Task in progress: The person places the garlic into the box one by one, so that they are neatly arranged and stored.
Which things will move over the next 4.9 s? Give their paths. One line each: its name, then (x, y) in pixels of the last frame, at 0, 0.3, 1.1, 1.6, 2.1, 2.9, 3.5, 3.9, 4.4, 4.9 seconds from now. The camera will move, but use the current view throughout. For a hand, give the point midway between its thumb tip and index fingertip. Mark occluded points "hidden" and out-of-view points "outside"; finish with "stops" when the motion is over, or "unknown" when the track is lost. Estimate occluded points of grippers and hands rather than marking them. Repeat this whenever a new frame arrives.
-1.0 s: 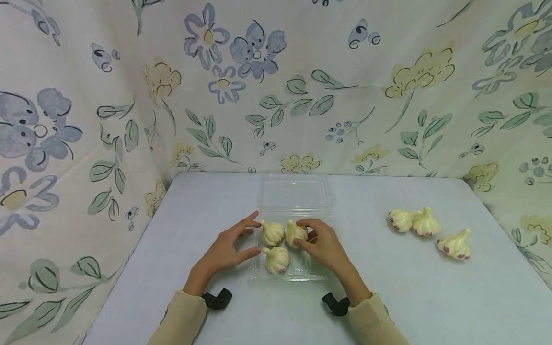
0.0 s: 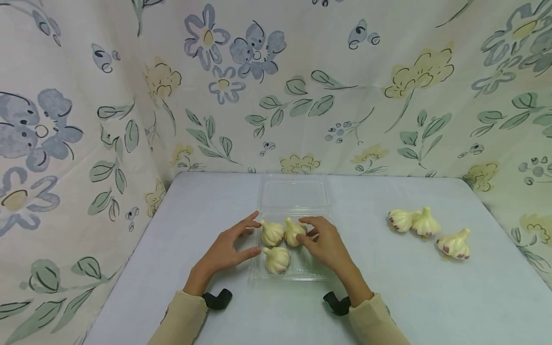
garlic bulb: (454, 245) (454, 245) (454, 245) (454, 245) (454, 245) (453, 244) (454, 243) (451, 242) (456, 236) (450, 224)
right hand: (298, 231) (306, 225) (363, 217) (412, 216) (452, 223) (464, 243) (462, 243) (460, 242) (465, 237) (457, 224)

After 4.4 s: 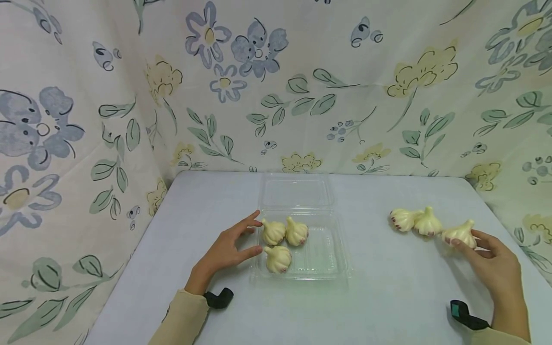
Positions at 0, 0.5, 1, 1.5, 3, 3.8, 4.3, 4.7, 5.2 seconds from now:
garlic bulb: (459, 236) (453, 224) (422, 207) (390, 204) (342, 218) (327, 227) (317, 234) (311, 239) (305, 246)
right hand: (467, 237) (459, 224) (427, 210) (395, 208) (344, 220) (328, 229) (317, 236) (312, 241) (306, 248)

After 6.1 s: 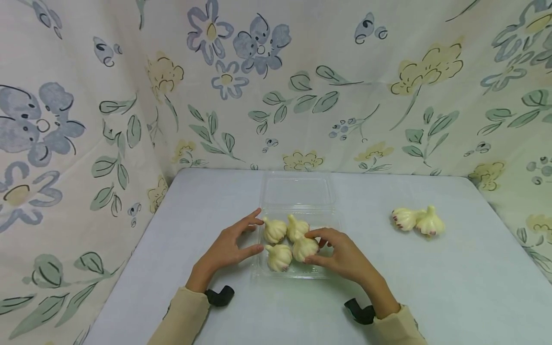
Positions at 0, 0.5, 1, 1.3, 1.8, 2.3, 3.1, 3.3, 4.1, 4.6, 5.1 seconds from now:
right hand: (305, 251) (303, 257) (303, 257) (303, 257) (303, 256) (305, 253) (335, 229) (350, 223) (404, 208) (435, 211) (438, 218)

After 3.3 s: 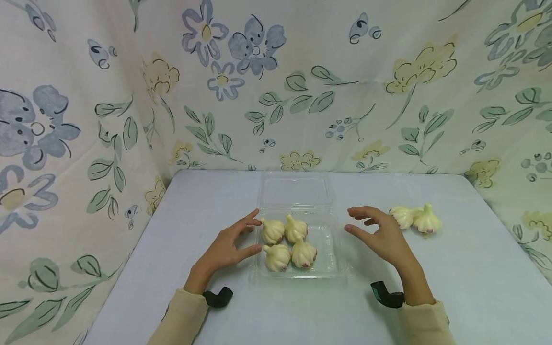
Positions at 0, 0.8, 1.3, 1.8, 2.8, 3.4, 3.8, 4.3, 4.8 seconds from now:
garlic bulb: (427, 220) (427, 220) (427, 220) (427, 220) (426, 223) (430, 219) (435, 212) (419, 206) (393, 207)
right hand: (348, 222) (401, 206) (432, 208) (434, 216) (431, 222) (434, 216) (437, 208) (422, 202) (396, 203)

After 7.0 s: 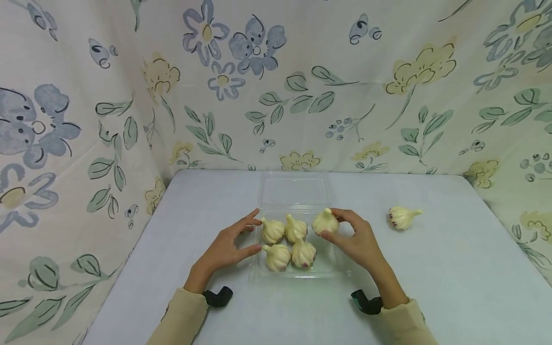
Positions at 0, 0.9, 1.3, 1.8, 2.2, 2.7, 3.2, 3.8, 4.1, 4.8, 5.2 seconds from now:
right hand: (325, 224) (319, 232) (318, 233) (317, 234) (317, 233) (318, 230) (335, 219) (375, 206) (400, 203) (419, 211) (412, 217)

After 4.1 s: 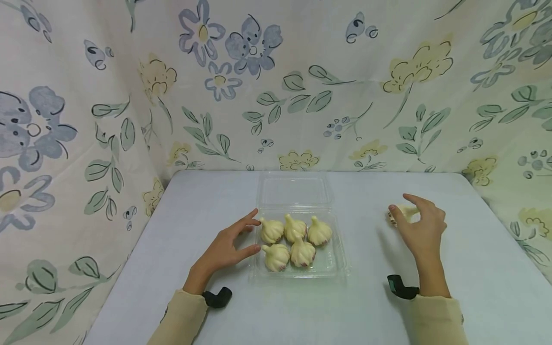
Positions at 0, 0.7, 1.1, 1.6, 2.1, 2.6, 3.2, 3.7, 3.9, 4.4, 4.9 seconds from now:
garlic bulb: (400, 216) (400, 216) (400, 216) (400, 215) (399, 215) (398, 215) (397, 216) (390, 209) (383, 208) (354, 215) (332, 236)
right hand: (399, 202) (418, 209) (411, 215) (403, 219) (404, 219) (403, 218) (402, 219) (393, 209) (386, 209) (355, 217) (334, 239)

